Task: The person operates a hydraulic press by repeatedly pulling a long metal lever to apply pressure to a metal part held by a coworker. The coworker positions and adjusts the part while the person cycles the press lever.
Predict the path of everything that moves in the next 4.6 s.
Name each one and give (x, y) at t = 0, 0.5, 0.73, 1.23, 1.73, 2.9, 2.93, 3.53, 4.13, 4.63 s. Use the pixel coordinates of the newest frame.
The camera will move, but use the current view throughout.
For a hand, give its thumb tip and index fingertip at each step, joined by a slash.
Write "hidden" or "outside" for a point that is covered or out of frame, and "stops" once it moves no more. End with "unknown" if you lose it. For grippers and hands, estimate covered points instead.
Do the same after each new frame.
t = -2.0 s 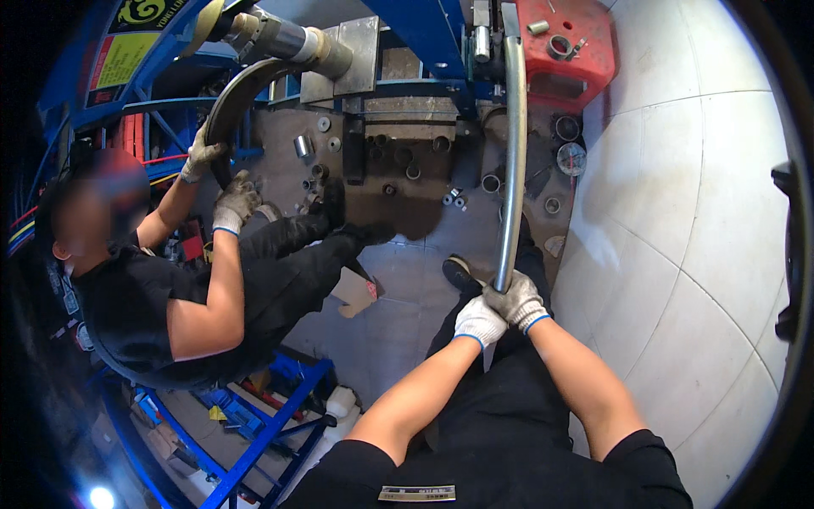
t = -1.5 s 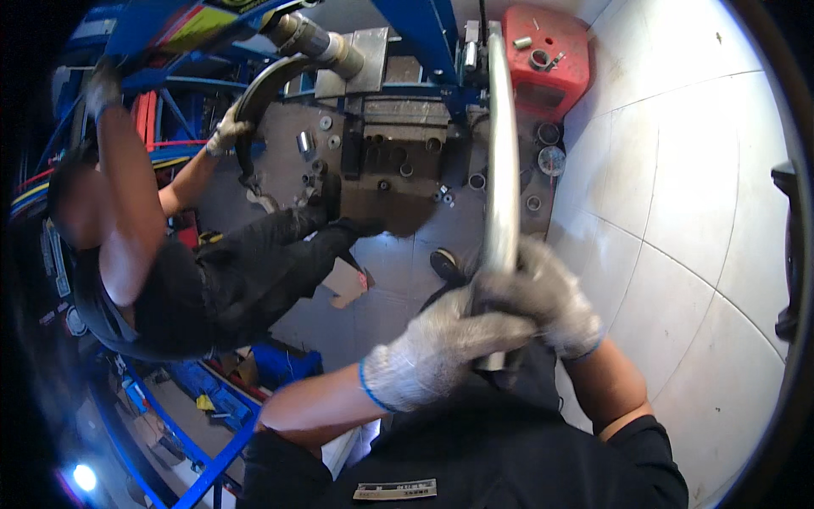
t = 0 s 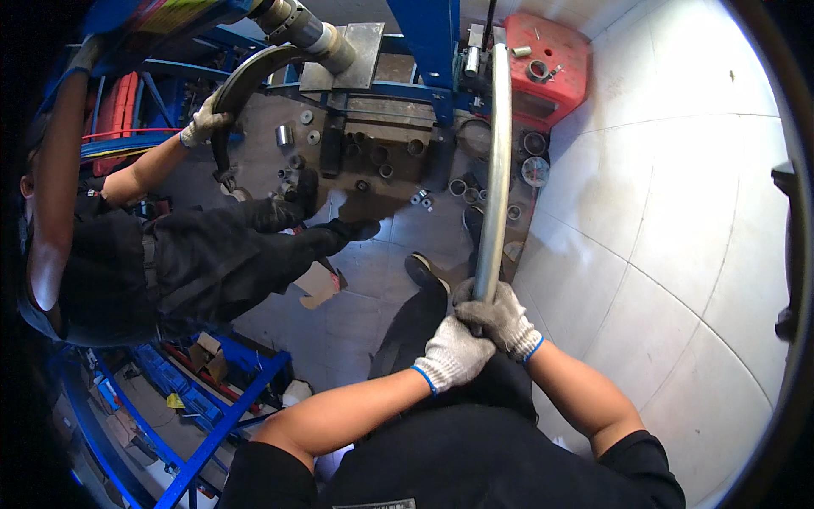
long silver metal press lever: (499, 197) (462, 229) (451, 223) (460, 198) (463, 200) (460, 200) (460, 200) (453, 200) (455, 202) (467, 203)
left hand: (488, 340)/(479, 324) (427, 384)/(408, 355) (439, 339)/(424, 321) (449, 312)/(428, 290) (449, 308)/(445, 305) (449, 304)/(435, 300) (447, 305)/(433, 301) (436, 303)/(426, 307) (442, 304)/(425, 301) (467, 317)/(464, 309)
right hand: (457, 308)/(461, 300) (432, 253)/(434, 257) (434, 210)/(436, 216) (443, 192)/(444, 191) (444, 209)/(460, 211) (438, 206)/(448, 212) (437, 205)/(447, 211) (429, 206)/(440, 207) (434, 219)/(451, 218) (450, 222)/(445, 224)

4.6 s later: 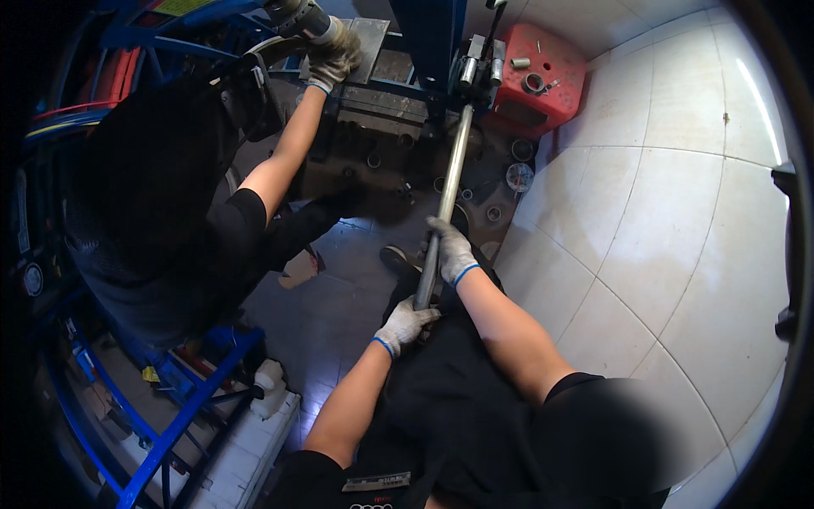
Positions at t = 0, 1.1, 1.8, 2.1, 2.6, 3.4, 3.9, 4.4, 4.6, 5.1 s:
long silver metal press lever: (448, 204) (455, 203) (475, 207) (472, 179) (467, 190) (476, 173) (467, 184) (478, 198) (472, 176) (470, 195)
left hand: (437, 312)/(435, 303) (428, 348)/(407, 320) (460, 336)/(443, 308) (441, 287)/(431, 276) (352, 277)/(378, 279) (370, 301)/(379, 302) (383, 309)/(382, 305) (375, 311)/(379, 310) (385, 306)/(389, 302) (373, 292)/(381, 289)
right hand: (429, 220)/(425, 222) (414, 243)/(422, 244) (440, 258)/(441, 239) (434, 251)/(441, 256) (417, 292)/(417, 278) (436, 257)/(447, 258) (427, 272)/(428, 266) (449, 282)/(430, 260) (431, 269)/(441, 261) (423, 299)/(412, 280)

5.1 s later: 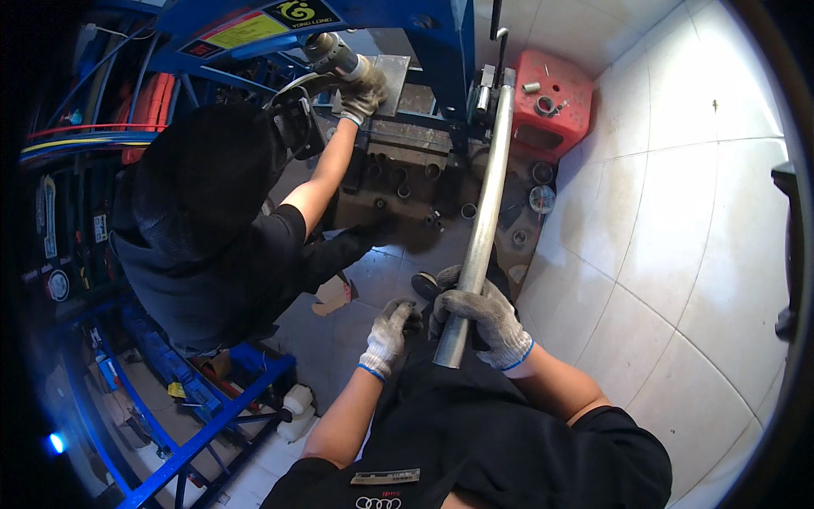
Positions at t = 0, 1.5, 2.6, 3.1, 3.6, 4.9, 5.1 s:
left hand: (406, 305)/(413, 303) (483, 308)/(481, 302) (443, 394)/(476, 382) (473, 361)/(480, 347) (491, 303)/(488, 299) (467, 316)/(463, 315) (486, 338)/(479, 336)
right hand: (452, 298)/(442, 285) (458, 293)/(466, 294) (447, 338)/(427, 298) (453, 328)/(442, 321) (461, 285)/(467, 288) (454, 301)/(462, 302) (451, 307)/(453, 304)

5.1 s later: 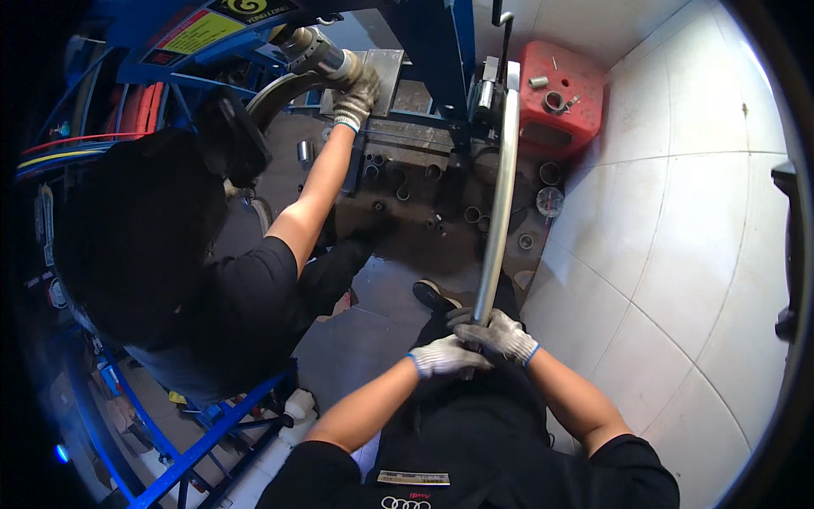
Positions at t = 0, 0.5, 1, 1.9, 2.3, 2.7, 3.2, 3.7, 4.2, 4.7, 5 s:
long silver metal press lever: (501, 214) (500, 217) (497, 229) (503, 213) (492, 230) (506, 201) (498, 236) (498, 215) (496, 208) (500, 205) (503, 207)
left hand: (488, 362)/(481, 358) (475, 334)/(471, 334) (486, 408)/(493, 398) (482, 346)/(479, 336) (480, 362)/(481, 362) (486, 338)/(483, 336) (482, 382)/(503, 381) (488, 363)/(476, 362) (479, 323)/(471, 322) (481, 339)/(477, 327) (493, 371)/(488, 364)
right hand: (451, 331)/(454, 324) (459, 322)/(471, 321) (464, 370)/(445, 349) (458, 322)/(472, 321) (460, 329)/(431, 330) (463, 311)/(471, 314) (480, 353)/(456, 334) (456, 317)/(461, 311) (455, 297)/(469, 303) (453, 316)/(462, 313) (464, 334)/(469, 323)

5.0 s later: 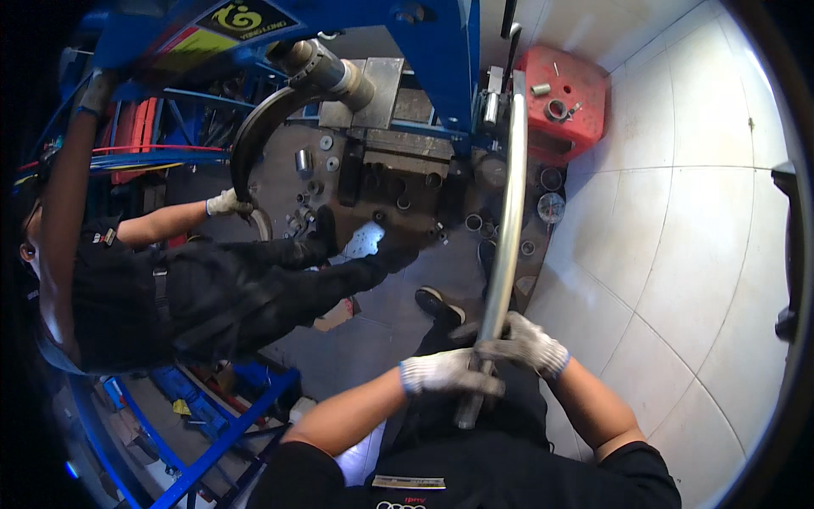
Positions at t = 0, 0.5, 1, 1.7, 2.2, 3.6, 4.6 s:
long silver metal press lever: (511, 229) (508, 214) (506, 223) (495, 222) (496, 239) (496, 249) (496, 249)
left hand: (501, 386)/(495, 378) (496, 339)/(489, 338) (488, 357)/(488, 349) (481, 362)/(477, 344) (482, 352)/(480, 347) (383, 375)/(388, 373) (378, 373)/(377, 371)
right hand: (471, 351)/(475, 338) (467, 315)/(478, 317) (460, 329)/(467, 328) (461, 346)/(453, 325) (463, 331)/(468, 321) (502, 315)/(511, 323) (539, 336)/(544, 335)

